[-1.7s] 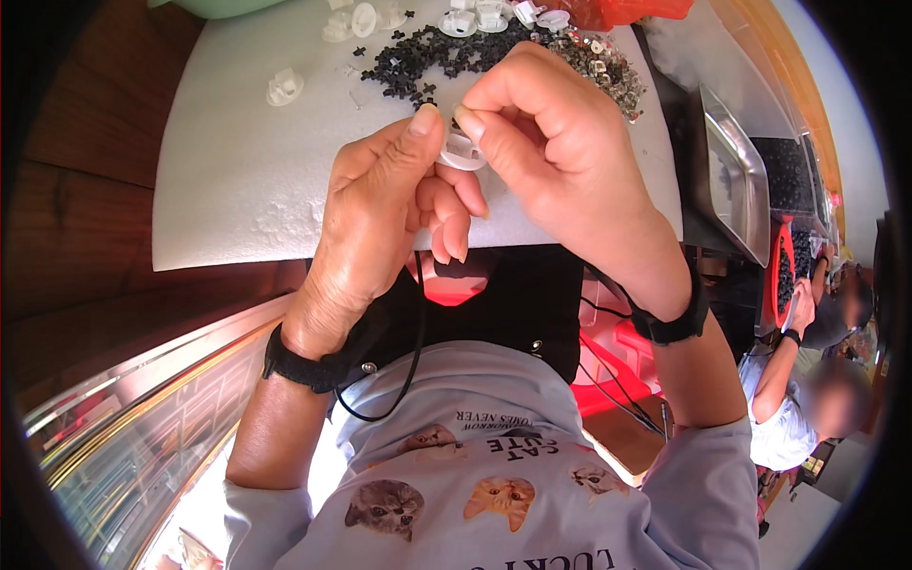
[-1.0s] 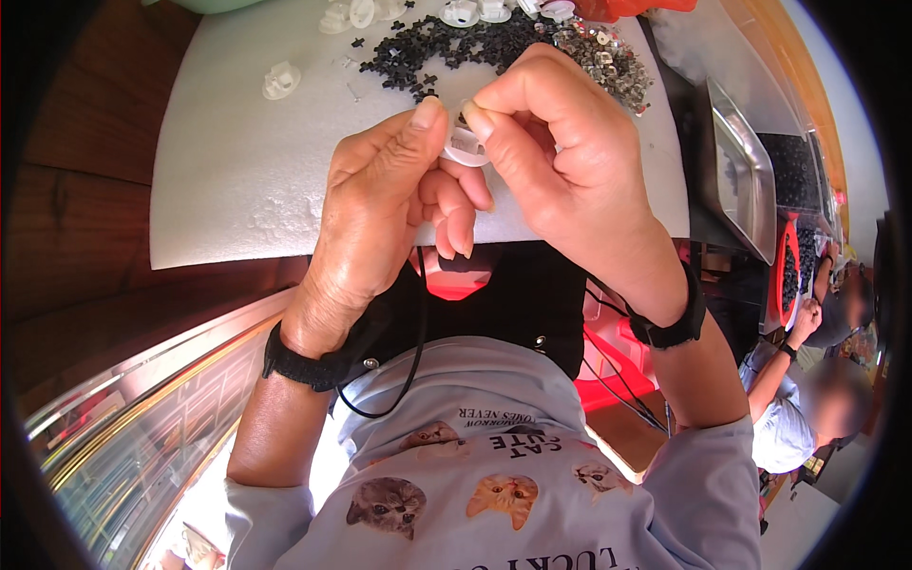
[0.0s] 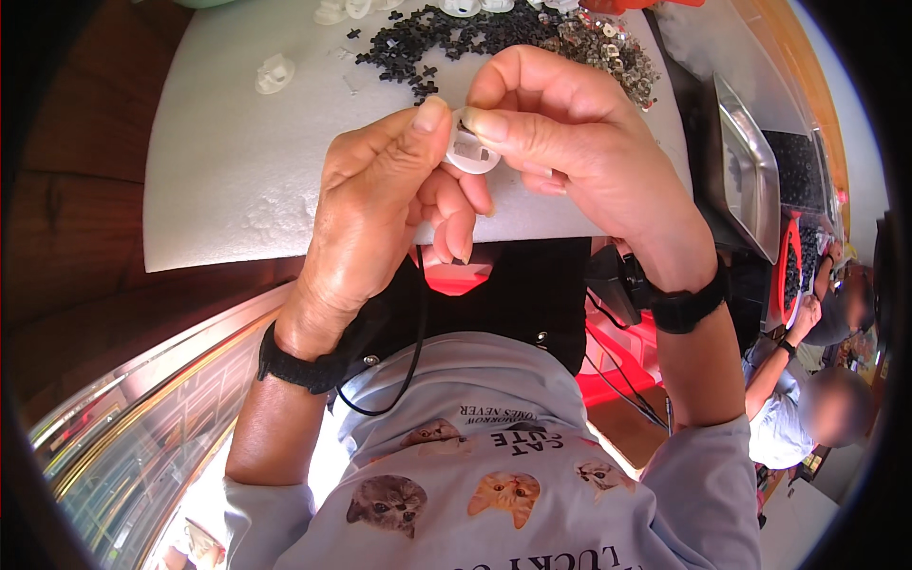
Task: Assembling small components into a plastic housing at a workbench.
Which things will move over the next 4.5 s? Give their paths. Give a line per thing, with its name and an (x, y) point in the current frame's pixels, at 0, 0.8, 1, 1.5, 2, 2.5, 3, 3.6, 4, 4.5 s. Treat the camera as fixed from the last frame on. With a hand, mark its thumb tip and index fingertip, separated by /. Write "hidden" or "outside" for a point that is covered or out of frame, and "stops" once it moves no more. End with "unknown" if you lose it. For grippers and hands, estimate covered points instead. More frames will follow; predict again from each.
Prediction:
white round plastic housing: (473, 145) (481, 144) (486, 144) (499, 165) (501, 171) (506, 173) (484, 185) (615, 141) hidden hidden
small black cross-shaped piece: (467, 130) (477, 129) (478, 132) (488, 157) (492, 162) (504, 158) (554, 144) (611, 131) hidden hidden
left hand: (423, 95)/(475, 172) (448, 113)/(492, 127) (454, 123)/(488, 119) (475, 160)/(509, 153) (482, 170)/(514, 162) (501, 161)/(517, 167) (477, 159)/(496, 168) (474, 142)/(492, 140) (467, 150)/(490, 145) (480, 155)/(499, 149)
right hand: (477, 117)/(476, 123) (510, 143)/(510, 163) (509, 136)/(508, 162) (520, 151)/(524, 168) (527, 159)/(532, 173) (531, 159)/(534, 174) (508, 168)/(509, 177) (646, 132)/(639, 144) (792, 53)/(780, 43) (506, 11)/outside

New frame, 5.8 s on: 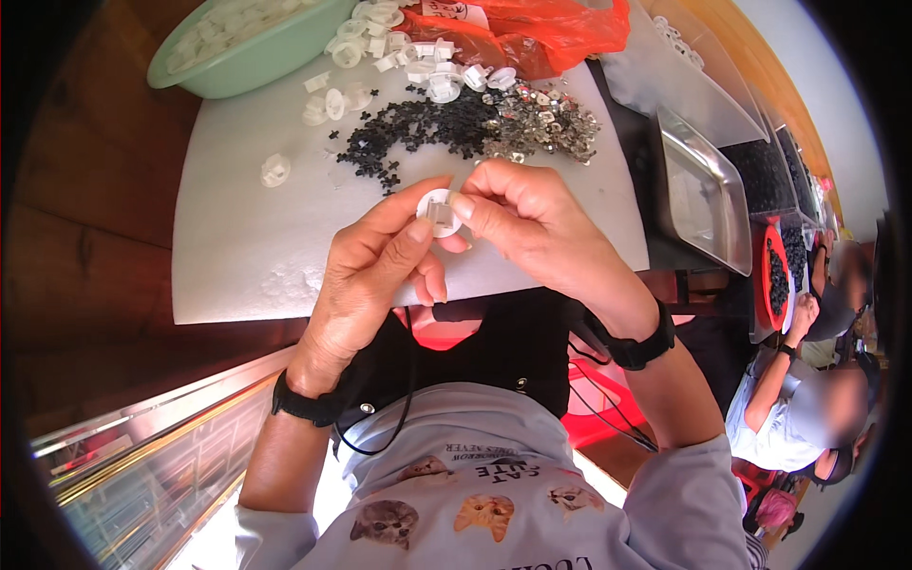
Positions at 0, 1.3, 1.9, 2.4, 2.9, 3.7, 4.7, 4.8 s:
small metal contact clip: hidden hidden hidden (592, 169) (588, 171) (586, 206) (444, 231) (446, 230)
right hand: (461, 203)/(465, 221) (601, 171)/(586, 161) (594, 176)/(589, 166) (607, 177)/(598, 168) (609, 177)/(598, 168) (598, 204)/(599, 204) (465, 222)/(467, 217) (468, 231)/(466, 223)

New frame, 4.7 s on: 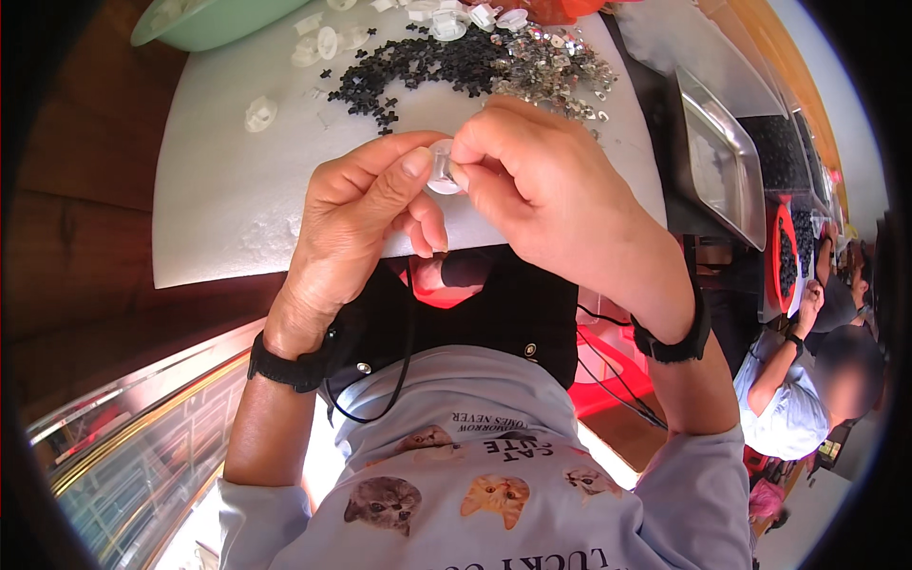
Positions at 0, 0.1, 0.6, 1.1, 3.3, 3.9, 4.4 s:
white round plastic housing: (446, 167) (446, 164) (449, 165) (450, 163) (417, 164) (429, 169) (435, 165)
left hand: (420, 151)/(451, 149) (421, 151)/(450, 148) (422, 151)/(452, 148) (417, 149)/(447, 137) (389, 150)/(414, 142) (402, 154)/(434, 153) (408, 148)/(446, 152)
right hand: (474, 161)/(477, 154) (477, 171)/(476, 161) (500, 190)/(466, 164) (497, 182)/(477, 163) outside (522, 160)/(527, 163) (480, 76)/(481, 76)

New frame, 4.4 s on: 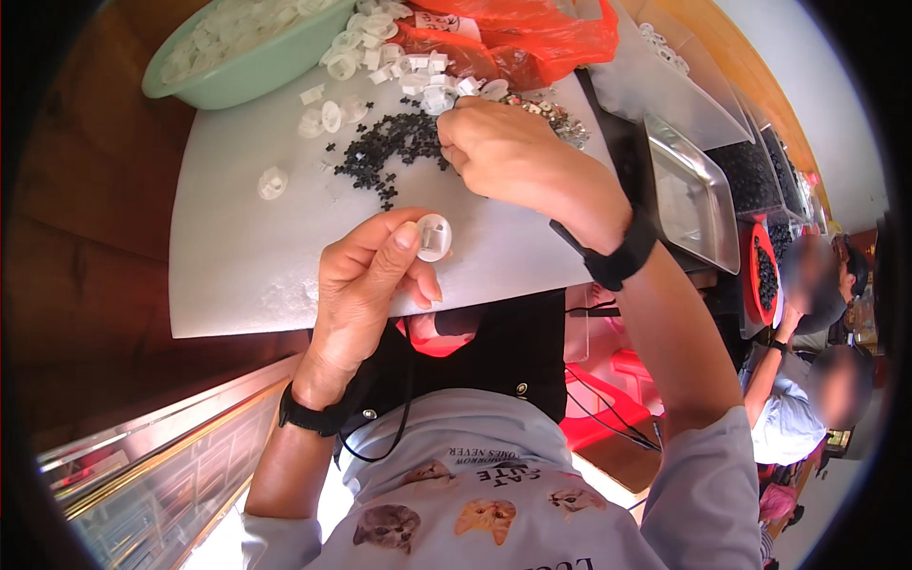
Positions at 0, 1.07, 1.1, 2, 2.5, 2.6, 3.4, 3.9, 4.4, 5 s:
white round plastic housing: (430, 237) (411, 219) (411, 219) (414, 220) (413, 214) (411, 212) (427, 224) (426, 224) (437, 229) (446, 229)
small black cross-shaped piece: hidden hidden hidden hidden (465, 212) (466, 217) (425, 214) (422, 217) (420, 221) (438, 222)
left hand: (408, 224)/(438, 223) (367, 205)/(416, 203) (367, 205)/(416, 203) (374, 208)/(420, 208) (373, 205)/(419, 199) (372, 208)/(419, 198) (387, 201)/(422, 239) (386, 195)/(425, 241) (394, 206)/(430, 246) (423, 221)/(447, 207)
right hand: (465, 147)/(466, 146) (464, 188)/(455, 179) (465, 189)/(456, 180) (493, 221)/(490, 210) (480, 215)/(484, 210) (479, 211)/(482, 209) (433, 211)/(440, 218) (431, 216)/(434, 206) (422, 211)/(427, 213) (460, 235)/(472, 243)

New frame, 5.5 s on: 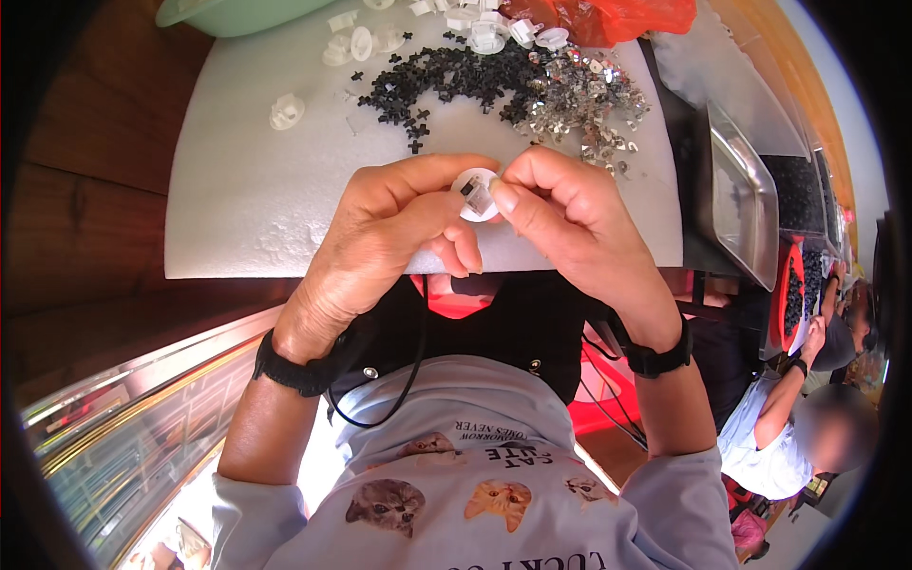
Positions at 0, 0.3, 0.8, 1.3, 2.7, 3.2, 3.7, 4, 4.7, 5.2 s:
white round plastic housing: (476, 194) (478, 195) (477, 196) (484, 190) (474, 213) (773, 33) hidden hidden hidden hidden
white round plastic housing: hidden hidden hidden hidden hidden hidden hidden (477, 37) (496, 122) (483, 167)
left hand: (457, 196)/(490, 179) (462, 190)/(491, 175) (470, 188)/(493, 181) (475, 184)/(495, 179) (469, 210)/(489, 197) (464, 193)/(486, 185) (471, 195)/(495, 188) (471, 196)/(496, 190) (463, 174)/(471, 131) (469, 180)/(487, 157)
right hand: (500, 191)/(515, 211) (501, 195)/(517, 215) (500, 198)/(514, 218) (602, 369)/(608, 370) (496, 209)/(508, 217) (794, 87)/(785, 88) (502, 39)/(501, 21) (483, 32)/(498, 26) (504, 97)/(519, 127) (487, 150)/(502, 175)

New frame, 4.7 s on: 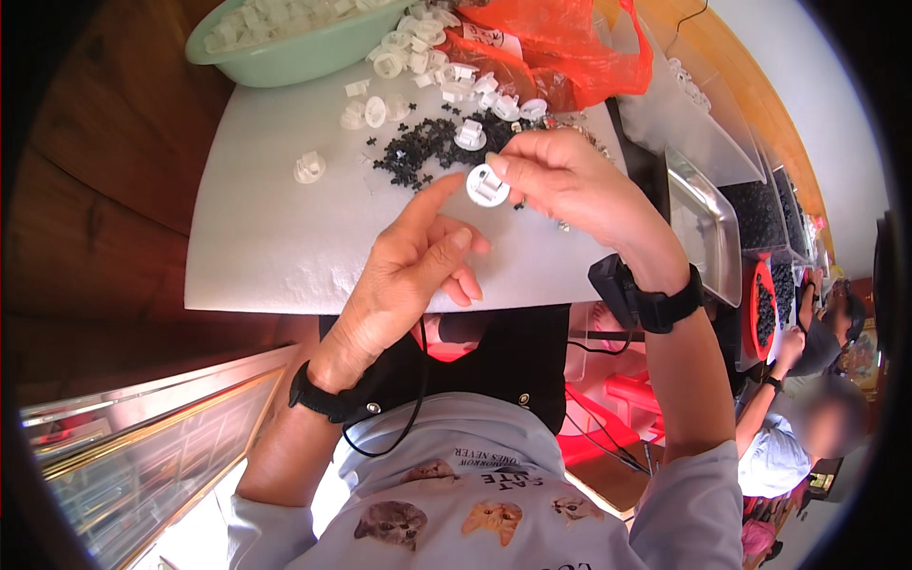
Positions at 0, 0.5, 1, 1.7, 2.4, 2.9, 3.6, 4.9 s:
white round plastic housing: (487, 185) (478, 223) (463, 226) (462, 226) (470, 234) stops
small metal contact clip: hidden hidden hidden (566, 233) (480, 235) (478, 244) (468, 232) (473, 229)
left hand: (464, 229)/(467, 193) (469, 235)/(480, 214) (442, 222)/(468, 209) (438, 218)/(464, 214) (446, 217)/(477, 220) (447, 216)/(477, 220) (442, 213)/(472, 215) (465, 243)/(473, 214)
right hand: (496, 165)/(506, 189) (481, 209)/(492, 230) (593, 210)/(587, 203) (583, 229)/(584, 225) (495, 232)/(505, 231) (498, 232)/(499, 226) (494, 246)/(483, 236) (485, 245)/(494, 240)

